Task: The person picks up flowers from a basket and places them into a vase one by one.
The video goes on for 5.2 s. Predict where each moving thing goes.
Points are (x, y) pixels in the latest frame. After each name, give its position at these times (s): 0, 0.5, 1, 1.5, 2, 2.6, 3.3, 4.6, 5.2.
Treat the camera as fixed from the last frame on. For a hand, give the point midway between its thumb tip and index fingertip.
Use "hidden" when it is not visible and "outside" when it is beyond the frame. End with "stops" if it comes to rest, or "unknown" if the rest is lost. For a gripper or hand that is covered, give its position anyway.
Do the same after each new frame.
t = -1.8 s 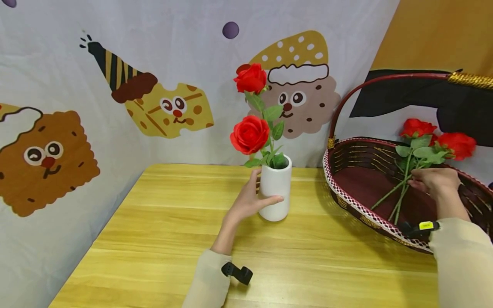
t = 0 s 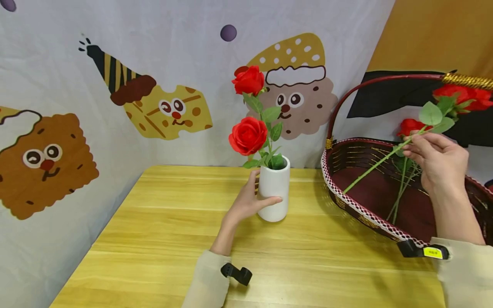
red rose with broad light-green leaves: (420, 133) (402, 139) (377, 140) (366, 124) (374, 93) (340, 97) (301, 115) (281, 135) (281, 136)
right hand: (415, 136) (397, 143) (372, 148) (362, 131) (363, 102) (329, 109) (297, 128) (280, 152) (281, 153)

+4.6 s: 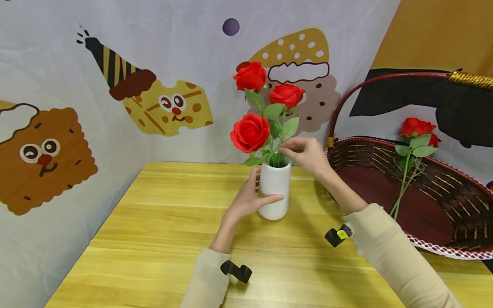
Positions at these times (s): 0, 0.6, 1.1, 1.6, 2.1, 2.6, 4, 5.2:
small red rose with wispy sprigs: (413, 172) (413, 172) (413, 172) (413, 172) (413, 172) (413, 172) (413, 172) (424, 170)
right hand: (281, 150) (283, 151) (299, 152) (330, 150) (387, 139) (421, 137) (413, 174) (416, 166)

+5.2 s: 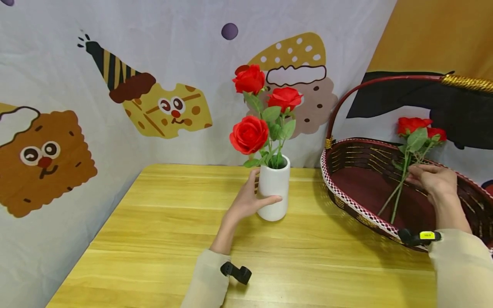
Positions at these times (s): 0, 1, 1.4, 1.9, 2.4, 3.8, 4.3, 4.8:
small red rose with wispy sprigs: (413, 169) (429, 140) (410, 138) (385, 143) (365, 142) (365, 82) (330, 95) (320, 107)
right hand: (412, 167) (428, 141) (408, 143) (383, 149) (362, 153) (352, 99) (321, 116) (311, 127)

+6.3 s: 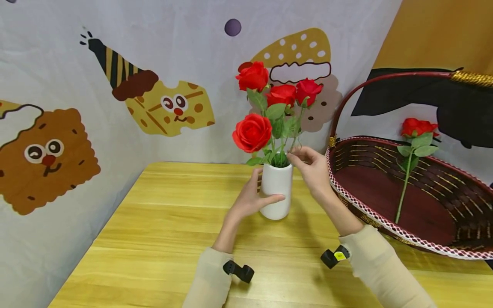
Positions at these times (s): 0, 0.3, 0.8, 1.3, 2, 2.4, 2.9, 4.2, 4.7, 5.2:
right hand: (291, 154) (290, 154) (293, 156) (297, 160) (326, 158) (356, 150) (392, 142) (415, 158) unknown

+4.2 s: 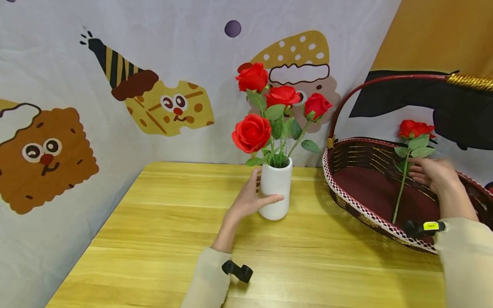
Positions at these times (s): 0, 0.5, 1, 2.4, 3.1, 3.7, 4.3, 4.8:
large red rose with thick green stem: (406, 164) (406, 164) (405, 162) (416, 148) (405, 138) (384, 139) (372, 128) (384, 105)

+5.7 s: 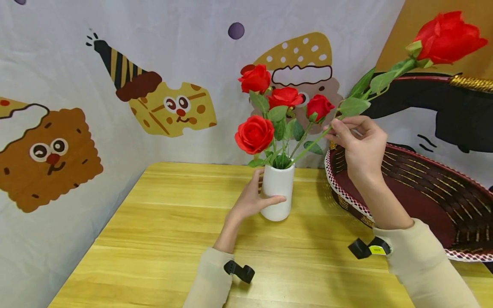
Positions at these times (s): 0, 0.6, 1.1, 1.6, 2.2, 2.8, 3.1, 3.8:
large red rose with thick green stem: (362, 101) (334, 117) (322, 126) (314, 131) (314, 135) (312, 138) stops
right hand: (339, 123) (316, 139) (303, 151) (296, 157) (295, 162) (296, 162) (297, 165) unknown

